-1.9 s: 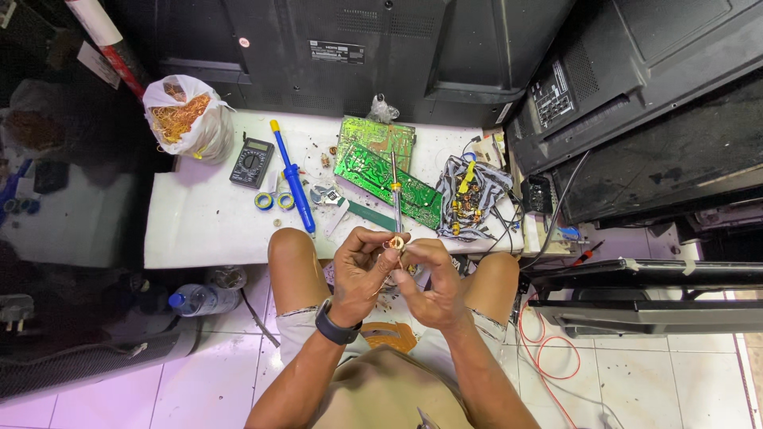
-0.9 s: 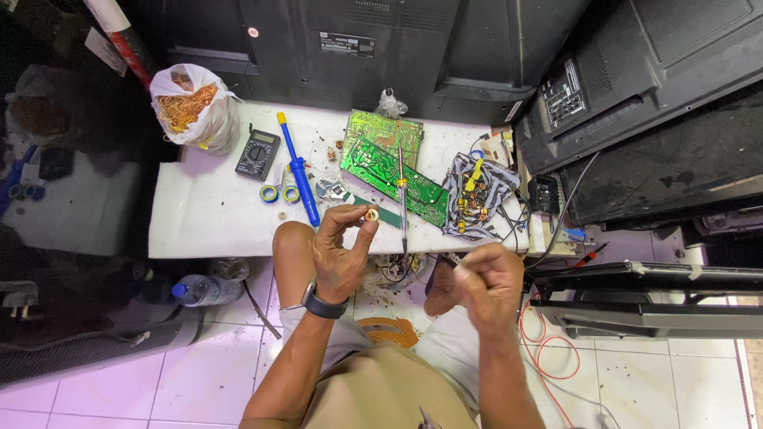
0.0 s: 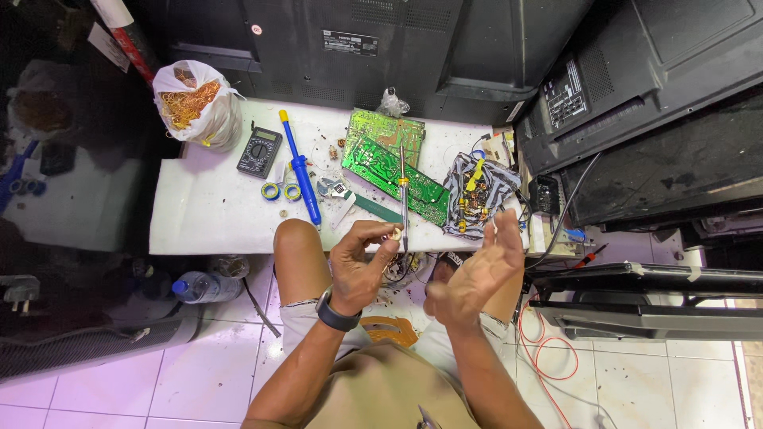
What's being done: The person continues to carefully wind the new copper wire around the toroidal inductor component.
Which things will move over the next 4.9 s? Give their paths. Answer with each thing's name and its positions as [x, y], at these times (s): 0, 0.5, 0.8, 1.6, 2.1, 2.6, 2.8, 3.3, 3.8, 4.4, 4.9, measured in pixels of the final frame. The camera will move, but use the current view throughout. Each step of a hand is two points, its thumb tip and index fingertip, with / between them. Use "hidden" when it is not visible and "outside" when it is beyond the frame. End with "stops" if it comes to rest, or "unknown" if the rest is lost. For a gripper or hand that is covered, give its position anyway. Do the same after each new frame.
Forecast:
small toroidal inductor with copper windings: [395, 234] [397, 235] [346, 206] [301, 221] [294, 225] [318, 231] [328, 233] [335, 233] [344, 237] [353, 240] [355, 241]
left hand: [397, 241]/[392, 228] [395, 240]/[391, 229] [339, 209]/[337, 200] [298, 224]/[293, 216] [305, 230]/[287, 228] [327, 236]/[307, 234] [333, 239]/[320, 235] [324, 238]/[326, 238] [347, 245]/[335, 230] [359, 249]/[343, 237] [354, 246]/[349, 231]
right hand: [427, 292]/[511, 228] [404, 244]/[406, 240] [406, 260]/[408, 256] [342, 156]/[338, 140] [304, 220]/[298, 206] [325, 231]/[324, 230] [336, 228]/[333, 227] [344, 230]/[345, 230] [349, 238]/[352, 238] [363, 237]/[363, 238] [366, 245]/[365, 249]

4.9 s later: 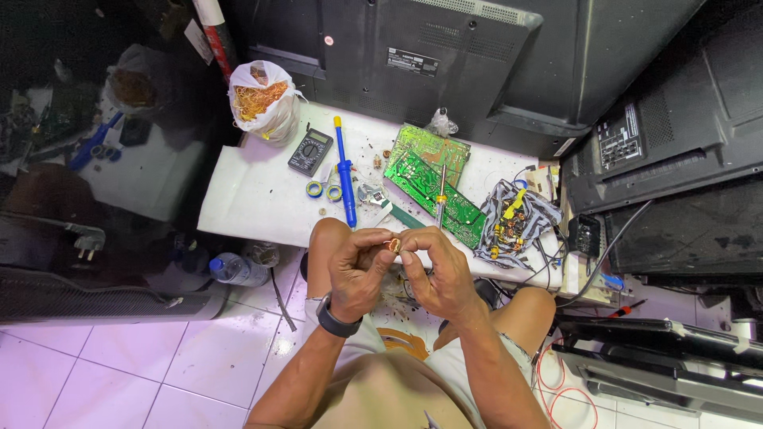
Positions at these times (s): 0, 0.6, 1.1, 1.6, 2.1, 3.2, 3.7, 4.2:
small toroidal inductor with copper windings: [393, 244] [398, 246] [405, 249] [402, 253] [407, 256] [413, 253] [407, 236] [412, 247]
left hand: [391, 250]/[388, 235] [398, 251]/[397, 237] [408, 256]/[406, 236] [401, 259]/[404, 240] [407, 264]/[407, 247] [411, 260]/[408, 250] [396, 240]/[405, 230] [402, 246]/[405, 243]
right hand: [405, 249]/[403, 253] [406, 250]/[407, 247] [419, 251]/[416, 258] [409, 255]/[414, 254] [412, 259]/[417, 264] [427, 253]/[427, 260] [412, 255]/[425, 246] [416, 255]/[420, 246]

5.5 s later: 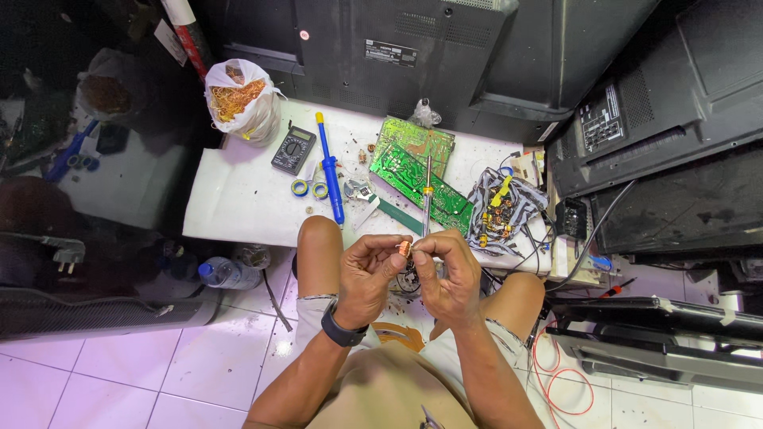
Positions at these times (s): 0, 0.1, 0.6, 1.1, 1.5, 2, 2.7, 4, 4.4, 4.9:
small toroidal inductor with copper windings: [404, 248] [405, 249] [408, 249] [409, 248] [413, 250] [421, 252] [424, 248] [431, 260] stops
left hand: [404, 256]/[399, 242] [405, 257]/[400, 242] [408, 256]/[399, 249] [404, 251]/[397, 244] [410, 256]/[403, 252] [411, 254]/[409, 256] [417, 255]/[411, 241] [424, 261]/[422, 264] [415, 264]/[417, 271] [418, 266]/[417, 265]
right hand: [419, 250]/[419, 248] [420, 250]/[420, 250] [419, 251]/[419, 251] [413, 256]/[417, 239] [418, 256]/[420, 236] [426, 258]/[422, 243] [432, 255]/[430, 237] [429, 271]/[435, 255] stops

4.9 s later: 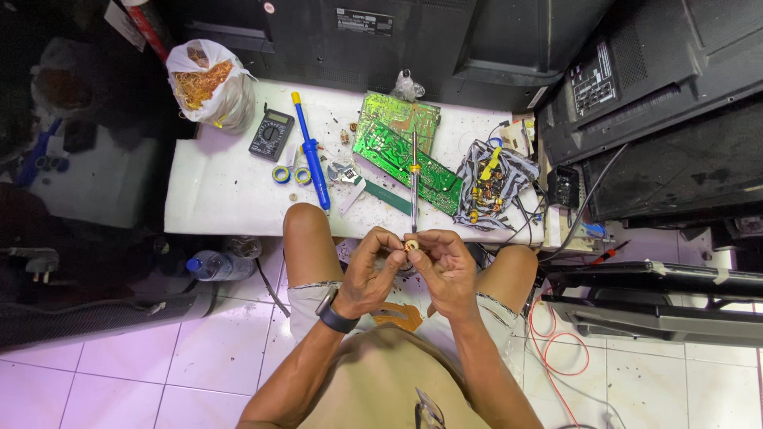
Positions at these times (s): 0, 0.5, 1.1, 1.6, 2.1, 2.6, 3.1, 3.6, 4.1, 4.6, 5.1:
small toroidal inductor with copper windings: [411, 244] [409, 249] [415, 247] [403, 254] [404, 251] [405, 249] [401, 261] [477, 210] [475, 187] hidden hidden
tangle of thin copper wire: hidden hidden hidden hidden hidden hidden hidden hidden hidden [337, 146] [295, 121]
left hand: [402, 252]/[401, 251] [398, 252]/[403, 261] [406, 257]/[407, 257] [401, 260]/[396, 245] [405, 262]/[396, 238] [398, 257]/[393, 231] [400, 260]/[396, 253] [396, 259]/[390, 246] [355, 222]/[348, 204] [336, 159]/[335, 152] [290, 116]/[298, 125]
right hand: [413, 252]/[421, 237] [407, 258]/[414, 243] [416, 256]/[424, 232] [407, 269]/[412, 240] [408, 262]/[408, 246] [406, 262]/[412, 245] [400, 272]/[403, 251] [475, 212]/[478, 209] [470, 190]/[481, 185] [473, 256]/[477, 244] [460, 248]/[462, 238]

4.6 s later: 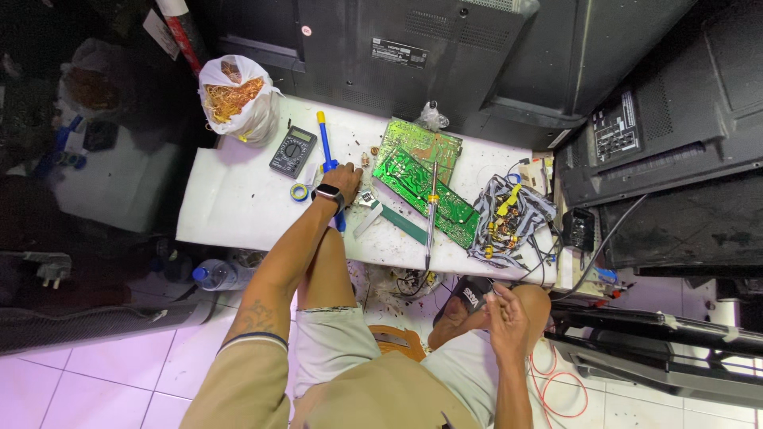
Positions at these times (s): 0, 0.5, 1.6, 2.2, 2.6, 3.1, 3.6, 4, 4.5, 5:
tangle of thin copper wire: [359, 170] [323, 146] [301, 119] [299, 189] [388, 283] [402, 290] [438, 293] [417, 316] [394, 299] [410, 323]
left hand: [356, 183]/[356, 176] [318, 141]/[324, 150] [302, 113]/[303, 124] [294, 184]/[301, 186] [376, 251]/[381, 254] [426, 301]/[421, 298] [429, 298]/[426, 274] [429, 308]/[392, 253] [389, 272]/[392, 249] [419, 326]/[422, 323]
right hand: [491, 297]/[495, 286] [480, 289]/[481, 279] [460, 298]/[459, 285] [412, 297]/[412, 280] [368, 299]/[379, 269] [389, 286]/[409, 252] [470, 269]/[476, 249] [427, 275]/[439, 241] [393, 295]/[392, 259] [386, 339]/[385, 289]

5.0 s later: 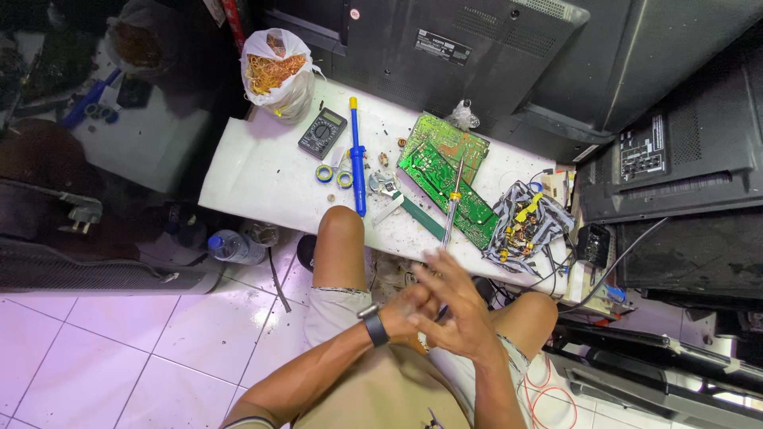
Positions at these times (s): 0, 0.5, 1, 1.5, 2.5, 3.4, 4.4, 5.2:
tangle of thin copper wire: [432, 307] [414, 285] [410, 264] [426, 254] [437, 295] [428, 284] [424, 269] [270, 45]
left hand: [436, 314]/[439, 312] [413, 244]/[439, 248] [402, 240]/[425, 232] [417, 235]/[438, 224] [436, 282]/[423, 291] [426, 269]/[418, 278] [415, 264]/[416, 261] [269, 35]/[262, 34]
right hand: [412, 317]/[418, 269] [413, 292]/[416, 267] [411, 281]/[423, 250] [435, 261]/[432, 247] [435, 308]/[438, 284] [421, 302]/[435, 275] [424, 275]/[422, 262] [443, 267]/[439, 251]

